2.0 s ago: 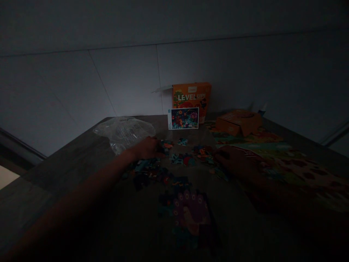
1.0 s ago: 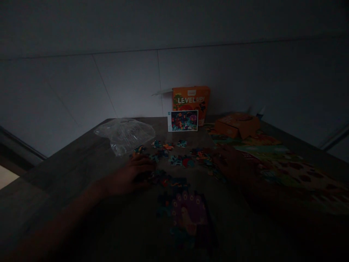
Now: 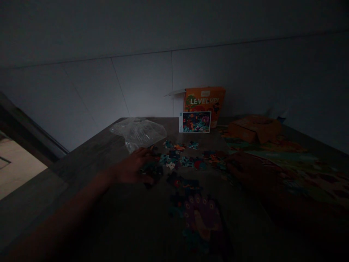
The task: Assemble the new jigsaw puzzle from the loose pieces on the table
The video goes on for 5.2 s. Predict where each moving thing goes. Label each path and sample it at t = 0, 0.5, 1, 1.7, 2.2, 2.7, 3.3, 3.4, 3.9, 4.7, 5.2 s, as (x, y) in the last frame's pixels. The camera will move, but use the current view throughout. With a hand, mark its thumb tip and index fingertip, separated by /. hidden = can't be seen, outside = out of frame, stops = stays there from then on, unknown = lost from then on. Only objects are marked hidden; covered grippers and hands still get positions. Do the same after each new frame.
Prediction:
left hand: (154, 181)/(160, 161) (158, 181)/(159, 168) (171, 177)/(171, 175) (192, 215)/(202, 201) (175, 211)/(199, 205) (169, 203)/(193, 206) stops
right hand: (229, 162)/(225, 163) (229, 163)/(225, 164) (223, 174)/(216, 169) (210, 217)/(205, 201) (223, 173)/(218, 174) (221, 173)/(215, 170) (212, 181)/(207, 178) (212, 181)/(207, 178) (213, 180)/(207, 178) (211, 186)/(206, 178) (211, 192)/(205, 181)

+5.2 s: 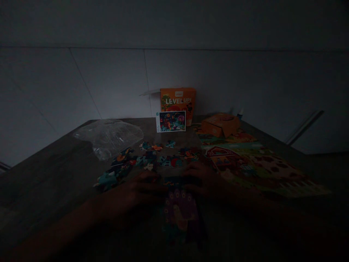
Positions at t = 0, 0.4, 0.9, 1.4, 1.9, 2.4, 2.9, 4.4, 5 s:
right hand: (185, 187)/(181, 178) (186, 188)/(181, 179) (185, 187)/(180, 180) (185, 187)/(180, 180) (187, 185)/(181, 172) (186, 188)/(183, 186) (187, 188)/(183, 185) (187, 208)/(179, 204) (200, 251)/(183, 222)

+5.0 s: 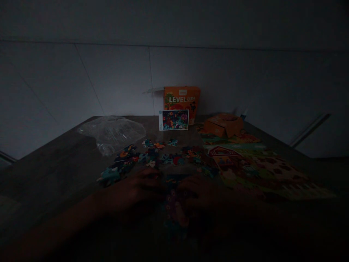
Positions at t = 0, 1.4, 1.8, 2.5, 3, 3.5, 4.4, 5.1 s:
purple peacock puzzle section: (181, 210) (182, 204) (180, 195) (179, 188) (180, 186) (180, 186) (180, 186) (177, 183)
dark blue puzzle edge piece: (174, 179) (176, 176) (176, 171) (176, 166) stops
left hand: (152, 204)/(171, 202) (153, 199)/(171, 195) (153, 191)/(167, 182) (149, 180)/(154, 165) (143, 177)/(154, 170) (148, 181)/(159, 181) (151, 186)/(166, 181) (154, 208)/(173, 187)
right hand: (201, 247)/(185, 219) (194, 220)/(188, 208) (198, 228)/(180, 207) (193, 209)/(182, 196) (211, 173)/(212, 165) (199, 172)/(195, 159) (194, 174)/(192, 164) (188, 194)/(181, 184)

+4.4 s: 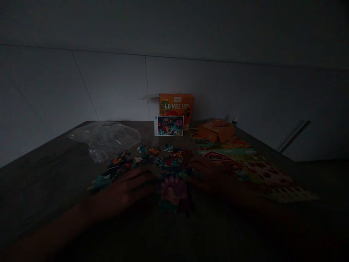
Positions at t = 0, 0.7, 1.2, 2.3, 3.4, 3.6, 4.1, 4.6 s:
left hand: (145, 194)/(160, 188) (147, 217)/(168, 195) (148, 217)/(170, 198) (150, 218)/(170, 212) (148, 214)/(163, 211) (149, 215)/(163, 211) (150, 214)/(164, 210) (150, 225)/(172, 219)
right hand: (188, 180)/(187, 170) (182, 201)/(175, 191) (183, 196)/(177, 195) (181, 210)/(173, 192) (185, 204)/(176, 190) (188, 211)/(175, 192) (191, 224)/(178, 206) (194, 232)/(180, 214)

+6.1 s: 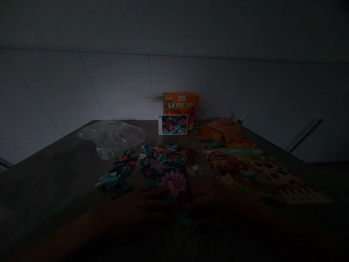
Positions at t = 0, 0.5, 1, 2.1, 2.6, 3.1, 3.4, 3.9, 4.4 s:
dark green puzzle piece: (187, 223) (187, 223) (187, 223) (187, 223) (195, 228) stops
left hand: (155, 224)/(180, 218) (155, 223)/(180, 218) (154, 221)/(177, 216) (151, 185)/(157, 176) (147, 185)/(161, 176) (146, 186)/(160, 178) (145, 187)/(160, 180) (148, 186)/(160, 176) (149, 187)/(159, 176)
right hand: (197, 228)/(190, 216) (197, 227)/(194, 218) (199, 206)/(186, 206) (200, 210)/(189, 212) (201, 215)/(196, 218) (198, 215)/(201, 222) (200, 216)/(201, 221) (200, 216)/(202, 221) (200, 216)/(205, 221)

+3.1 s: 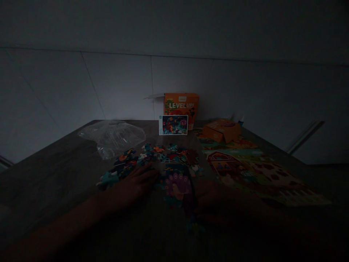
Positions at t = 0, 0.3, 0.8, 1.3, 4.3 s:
left hand: (146, 186)/(160, 178) (145, 186)/(160, 180) (148, 186)/(160, 176) (149, 187)/(159, 176) (129, 159)/(127, 156)
right hand: (198, 215)/(201, 223) (200, 216)/(201, 222) (200, 216)/(202, 222) (200, 216)/(205, 221) (194, 199)/(195, 200)

